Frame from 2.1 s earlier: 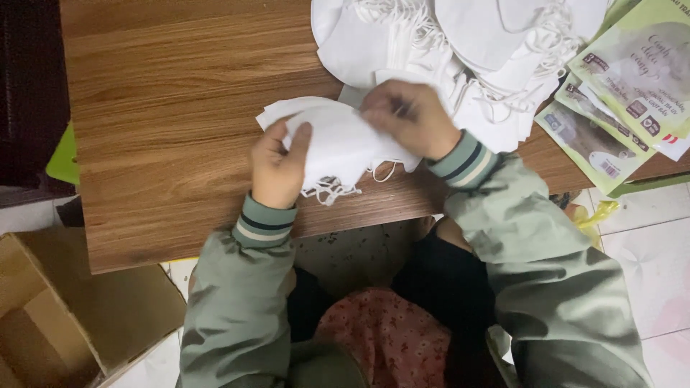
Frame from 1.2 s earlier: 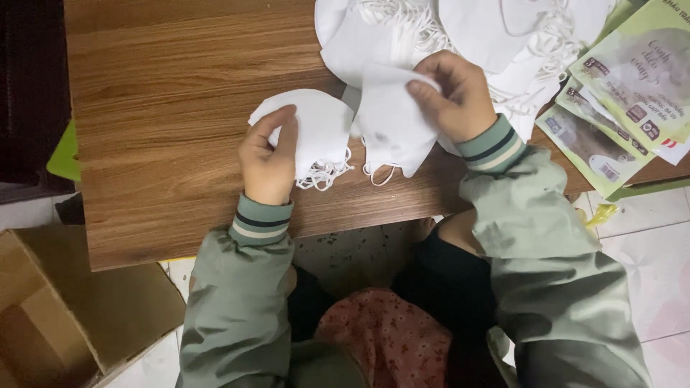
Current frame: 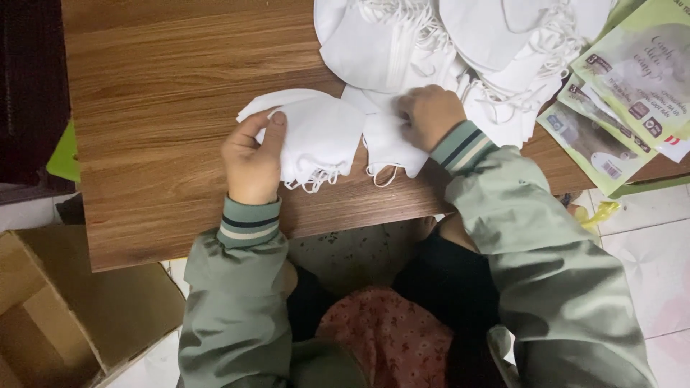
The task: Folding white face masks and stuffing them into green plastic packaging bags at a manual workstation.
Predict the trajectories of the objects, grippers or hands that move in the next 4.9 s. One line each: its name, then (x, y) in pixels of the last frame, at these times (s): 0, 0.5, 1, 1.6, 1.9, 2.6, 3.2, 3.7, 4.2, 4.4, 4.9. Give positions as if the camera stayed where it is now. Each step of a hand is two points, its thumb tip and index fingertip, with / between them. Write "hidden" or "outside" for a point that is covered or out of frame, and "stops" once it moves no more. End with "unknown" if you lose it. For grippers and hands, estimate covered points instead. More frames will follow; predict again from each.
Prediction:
small stack of white face masks: (316, 138) (316, 135) (316, 136) (317, 137) (318, 136) (317, 135) (317, 145) (320, 130) (319, 130) (321, 138) (302, 123)
white face mask: (390, 138) (399, 101) (407, 87) (406, 89) (407, 89) (382, 118) (341, 148) hidden hidden hidden hidden
white face mask: hidden hidden hidden hidden hidden hidden (417, 79) (402, 93) (392, 117) (358, 138) hidden
left hand: (279, 114)/(284, 110) (280, 115)/(284, 109) (284, 116)/(286, 111) (284, 118)/(287, 111) (286, 117)/(290, 113) (290, 117)/(294, 112) (307, 120)/(308, 119) (287, 111)/(291, 103) (290, 120)/(291, 99) (310, 122)/(313, 104) (253, 109)/(252, 106)
right hand: (406, 125)/(404, 116) (420, 79)/(423, 69) (415, 90)/(435, 56) (430, 83)/(432, 79) (437, 84)/(437, 65) (401, 82)/(405, 77) (348, 115)/(349, 111) (422, 82)/(426, 68) (400, 94)/(404, 87) (359, 120)/(364, 114) (375, 107)/(376, 95)

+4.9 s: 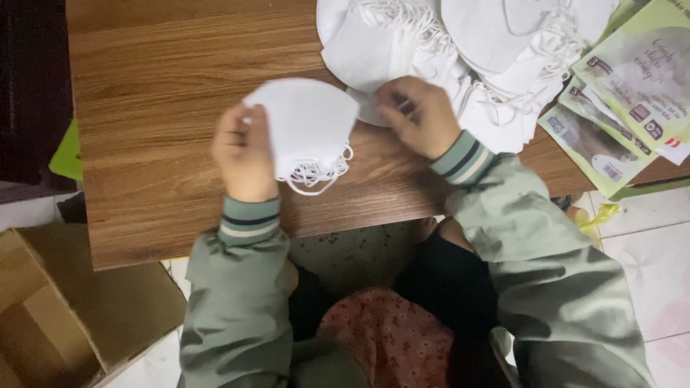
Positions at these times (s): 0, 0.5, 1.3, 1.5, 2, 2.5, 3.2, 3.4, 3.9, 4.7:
small stack of white face masks: (303, 124) (272, 112) (257, 108) (262, 109) (294, 119) (314, 128) (319, 130) (319, 135) (329, 146) (328, 143)
bundle of white face masks: (372, 48) (364, 46) (408, 12) (427, 60) (418, 103) (397, 102) stops
white face mask: hidden hidden hidden hidden hidden (413, 102) (411, 106) (388, 142) (340, 148) hidden
left hand: (255, 110)/(254, 107) (236, 111)/(220, 93) (225, 111)/(214, 96) (231, 110)/(220, 96) (257, 113)/(252, 99) (286, 121)/(284, 107) (296, 123)/(295, 109) (306, 121)/(303, 110) (305, 124)/(308, 121) (298, 122)/(302, 117)
right hand: (377, 109)/(377, 97) (378, 95)/(364, 63) (463, 1)/(474, 14) (465, 60)/(463, 37) (445, 93)/(457, 72) (418, 106)/(429, 93) (424, 99)/(430, 91) (389, 122)/(393, 108) (361, 118)/(362, 106) (420, 100)/(416, 90)

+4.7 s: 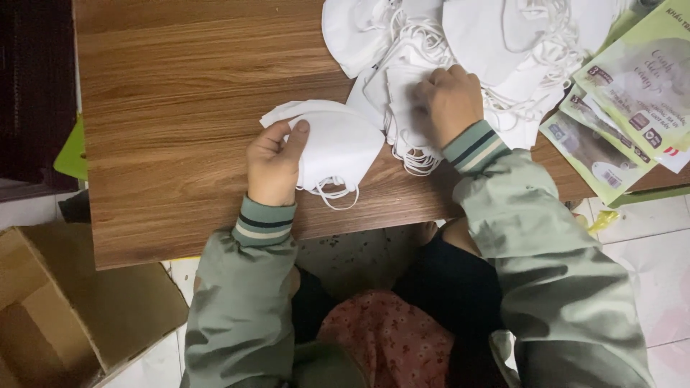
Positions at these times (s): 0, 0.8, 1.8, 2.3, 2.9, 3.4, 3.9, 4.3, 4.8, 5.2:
white face mask: (414, 108) (402, 151) hidden hidden hidden hidden hidden hidden hidden hidden
white face mask: hidden hidden (411, 108) (413, 108) (363, 154) (344, 152) hidden hidden hidden hidden
white face mask: hidden hidden hidden hidden hidden hidden (412, 104) (413, 103) (412, 140) (377, 156)
left hand: (305, 125)/(309, 120) (306, 123)/(311, 122) (297, 129)/(294, 116) (305, 137)/(317, 127) (318, 125)/(320, 123) (315, 130)/(314, 130) (297, 126)/(297, 127) (294, 125)/(291, 127) (304, 124)/(312, 121) (332, 130)/(337, 124)
right hand: (424, 105)/(420, 95) (405, 123)/(405, 108) (409, 113)/(418, 103) (441, 105)/(430, 101) (360, 137)/(362, 106) (350, 133)/(349, 108) (425, 117)/(430, 86) (428, 112)/(423, 99) (422, 119)/(424, 97) (376, 139)/(377, 124)

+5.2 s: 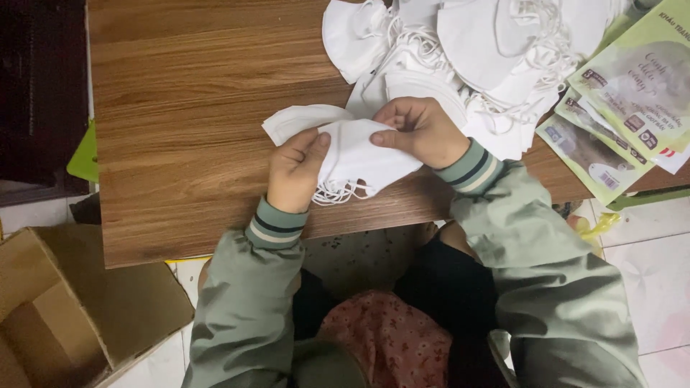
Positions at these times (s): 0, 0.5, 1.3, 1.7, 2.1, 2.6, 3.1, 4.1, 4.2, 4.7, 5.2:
small stack of white face masks: (336, 158) (354, 163) (220, 109) (221, 107) (230, 110) (273, 120) (301, 133) (317, 135) (319, 136) (333, 154) (351, 161)
thick stack of white face masks: (302, 122) (302, 122) (312, 149) (314, 161) (405, 93) (454, 62) stops
white face mask: hidden hidden hidden hidden hidden hidden (441, 89) (443, 99) (433, 109) (376, 154) (364, 159)
left hand: (328, 132)/(333, 127) (337, 139)/(343, 132) (160, 113)/(165, 100) (162, 113)/(167, 99) (171, 116)/(176, 96) (220, 115)/(226, 99) (257, 122)/(263, 112) (289, 128)/(292, 118) (292, 131)/(290, 121) (316, 133)/(320, 124) (326, 134)/(336, 126)
right hand: (371, 140)/(372, 126) (361, 146)/(363, 133) (305, 140)/(315, 99) (290, 164)/(297, 115) (409, 105)/(418, 44) (450, 73)/(478, 16) (451, 76)/(460, 57) (443, 83)/(458, 77) (431, 89)/(448, 84) (370, 129)/(371, 115) (359, 135)/(360, 123)

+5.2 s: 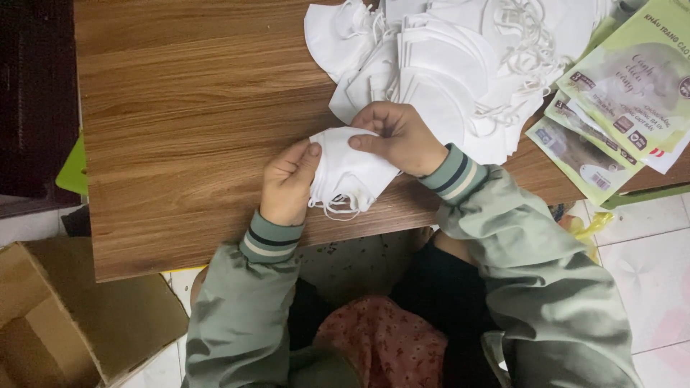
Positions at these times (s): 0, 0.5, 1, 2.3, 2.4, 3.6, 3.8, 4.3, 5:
small stack of white face masks: (343, 169) (320, 153) (343, 170) (332, 156) (329, 154) (336, 158) (336, 157) (331, 159) (344, 173)
white face mask: (356, 167) (367, 148) (350, 169) hidden hidden hidden hidden hidden hidden
white face mask: hidden hidden hidden hidden hidden (417, 109) (415, 112) (379, 173) (355, 177)
left hand: (317, 143)/(327, 134) (296, 138)/(302, 129) (326, 149)/(327, 138) (312, 151)/(317, 140) (311, 150)/(315, 138) (318, 149)/(319, 144) (316, 151)/(317, 142) (321, 147)/(328, 146) (334, 158)/(338, 154)
right hand: (350, 143)/(350, 131) (360, 131)/(361, 121) (345, 146)/(346, 137) (437, 109)/(440, 97) (438, 103)/(436, 92) (432, 112)/(436, 83) (430, 104)/(431, 89) (370, 152)/(370, 140) (355, 144)/(356, 131)

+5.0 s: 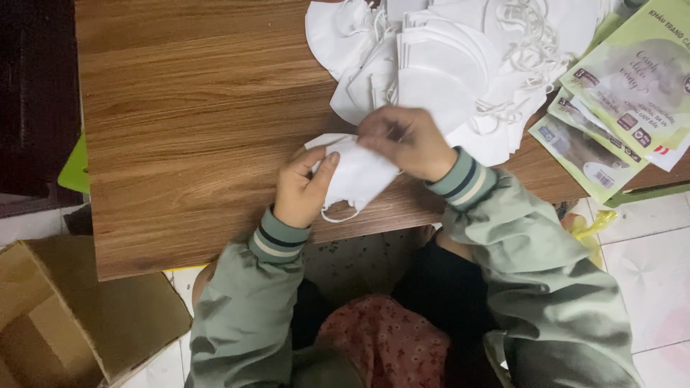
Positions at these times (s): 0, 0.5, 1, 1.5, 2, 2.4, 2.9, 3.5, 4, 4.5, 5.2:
small stack of white face masks: (345, 170) (337, 157) (325, 151) (341, 170) (331, 153) (330, 152) (322, 153) (332, 157) (330, 152) (329, 152) (331, 163)
white face mask: (433, 95) (416, 106) (385, 158) (358, 178) hidden hidden hidden hidden hidden hidden hidden
white face mask: hidden hidden hidden hidden (426, 82) (425, 79) (368, 161) (341, 161) hidden hidden hidden
white face mask: hidden hidden hidden hidden hidden hidden hidden hidden (422, 79) (422, 72) (352, 172)
left hand: (335, 155)/(339, 152) (317, 149)/(318, 142) (307, 143)/(313, 138) (329, 153)/(331, 147) (311, 147)/(310, 140) (308, 146)/(308, 141) (306, 144)/(308, 138) (312, 145)/(311, 137) (309, 146)/(306, 137) (307, 145)/(305, 135) (311, 146)/(317, 140)
right hand: (356, 141)/(357, 129) (431, 89)/(433, 78) (382, 132)/(385, 120) (349, 150)/(351, 139) (440, 82)/(449, 51) (447, 71)/(451, 65) (367, 135)/(371, 124) (384, 109)/(382, 103) (435, 82)/(448, 49) (441, 63)/(447, 59) (353, 137)/(352, 129)

